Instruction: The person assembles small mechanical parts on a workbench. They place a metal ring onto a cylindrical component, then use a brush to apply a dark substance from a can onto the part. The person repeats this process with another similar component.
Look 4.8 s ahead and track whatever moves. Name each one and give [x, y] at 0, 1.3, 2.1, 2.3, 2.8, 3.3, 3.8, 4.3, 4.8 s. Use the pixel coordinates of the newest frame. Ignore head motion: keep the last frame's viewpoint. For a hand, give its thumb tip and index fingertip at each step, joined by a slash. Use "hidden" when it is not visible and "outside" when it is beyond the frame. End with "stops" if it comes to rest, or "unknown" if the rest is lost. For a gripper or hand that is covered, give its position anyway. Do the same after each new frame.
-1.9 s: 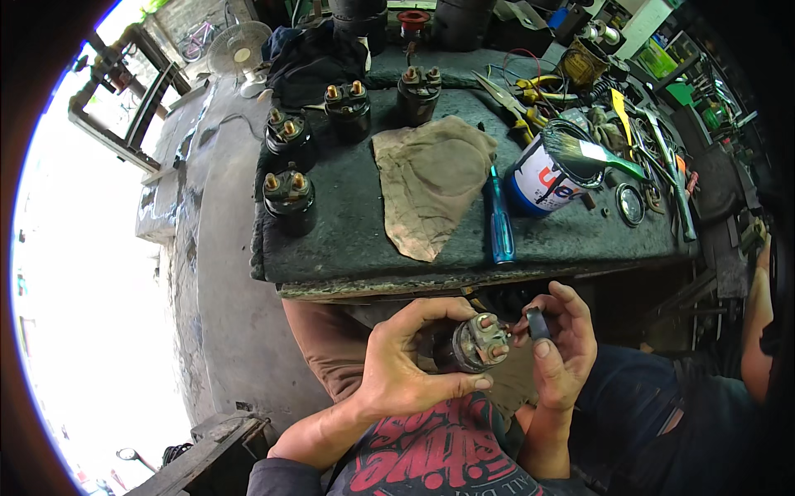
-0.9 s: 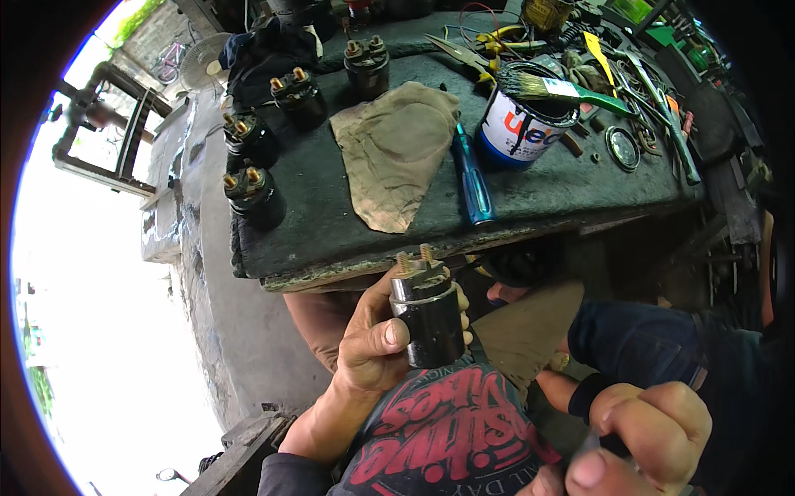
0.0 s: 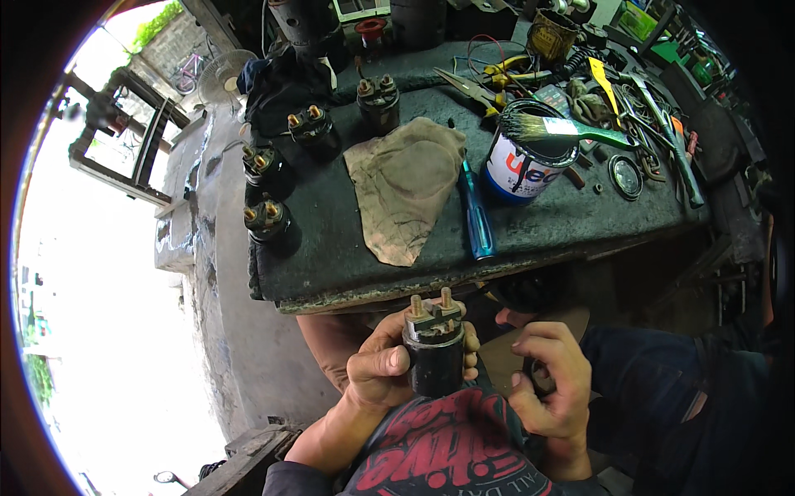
black cylindrical solenoid with copper terminals: [435, 347] [417, 355] [419, 285] [413, 283] [425, 299] [434, 309] [435, 320] [440, 329] [440, 331]
roll of black electrical tape: [539, 376] [519, 365] [564, 469] outside [564, 419] [549, 368] [537, 343] [529, 344] [527, 345]
left hand: [386, 359]/[457, 302] [363, 328]/[455, 342] [363, 261]/[446, 263] [352, 257]/[431, 260] [356, 286]/[448, 268] [404, 346]/[445, 255] [451, 385]/[441, 267] [467, 389]/[451, 283] [473, 380]/[453, 293]
right hand: [516, 379]/[519, 350] [498, 369]/[496, 346] outside outside outside [572, 355]/[549, 346] [552, 333]/[547, 314] [540, 337]/[536, 315] [536, 338]/[531, 317]

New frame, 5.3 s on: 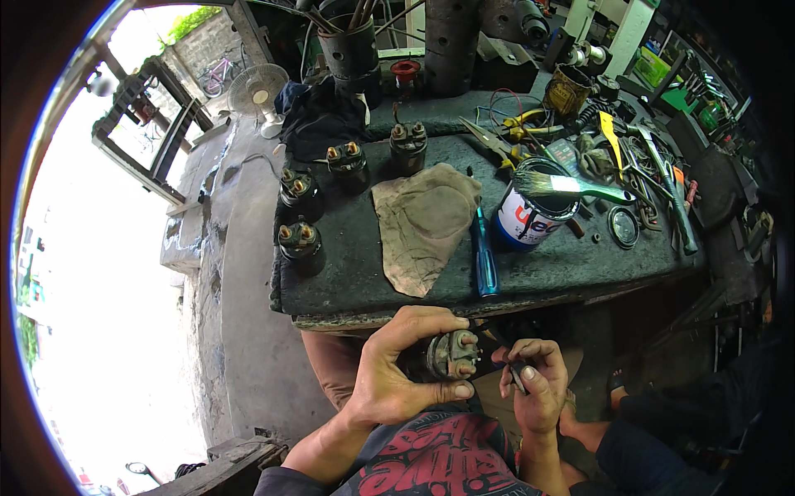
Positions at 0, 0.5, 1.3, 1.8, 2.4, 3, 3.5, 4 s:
roll of black electrical tape: [518, 376] [517, 375] [516, 376] [516, 376] [515, 376] [517, 374] [504, 364] [484, 372]
left hand: [471, 398]/[461, 323] [470, 394]/[461, 326] [477, 397]/[445, 338] [476, 392]/[443, 337] [471, 390]/[451, 336] [472, 390]/[447, 325] [467, 395]/[440, 326] [438, 368]/[433, 323]
right hand: [527, 369]/[525, 351] [525, 371]/[523, 351] [524, 372]/[522, 352] [522, 370]/[521, 351] [523, 371]/[521, 351] [522, 369]/[524, 347] [501, 381]/[501, 377] [483, 397]/[487, 381]

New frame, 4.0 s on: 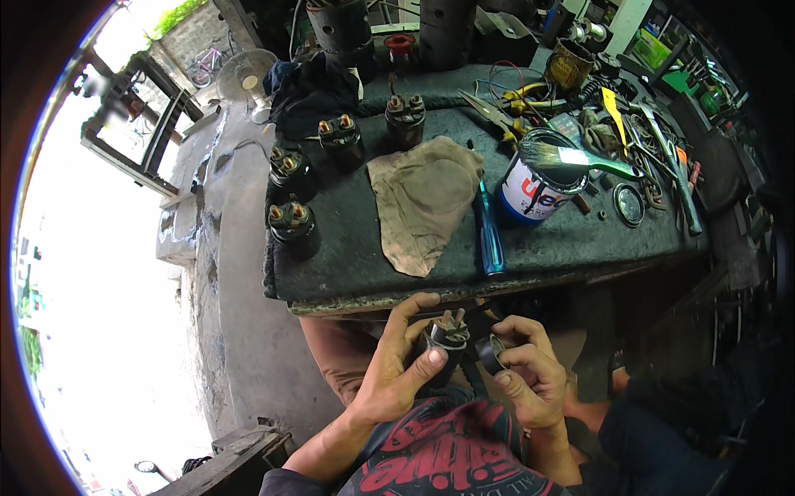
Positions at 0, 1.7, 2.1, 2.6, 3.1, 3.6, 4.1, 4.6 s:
black cylindrical solenoid with copper terminals: [443, 343] [433, 345] [431, 348] [430, 360] [426, 354] [418, 219] [405, 226] [405, 226]
roll of black electrical tape: [491, 355] [493, 380] [509, 370] [505, 380] [508, 380] hidden hidden hidden
left hand: [443, 352]/[436, 304] [448, 373]/[448, 358] [437, 367]/[420, 298] [424, 380]/[443, 319] [425, 387]/[442, 317] [443, 243]/[417, 190] [418, 268]/[371, 210] [208, 262]/[191, 247]
right hand: [491, 381]/[494, 364] [468, 380]/[473, 369] [486, 371]/[499, 342] [486, 380]/[488, 369] [487, 378]/[495, 370] [536, 360]/[518, 356] [511, 340]/[508, 346] [546, 338]/[553, 339]

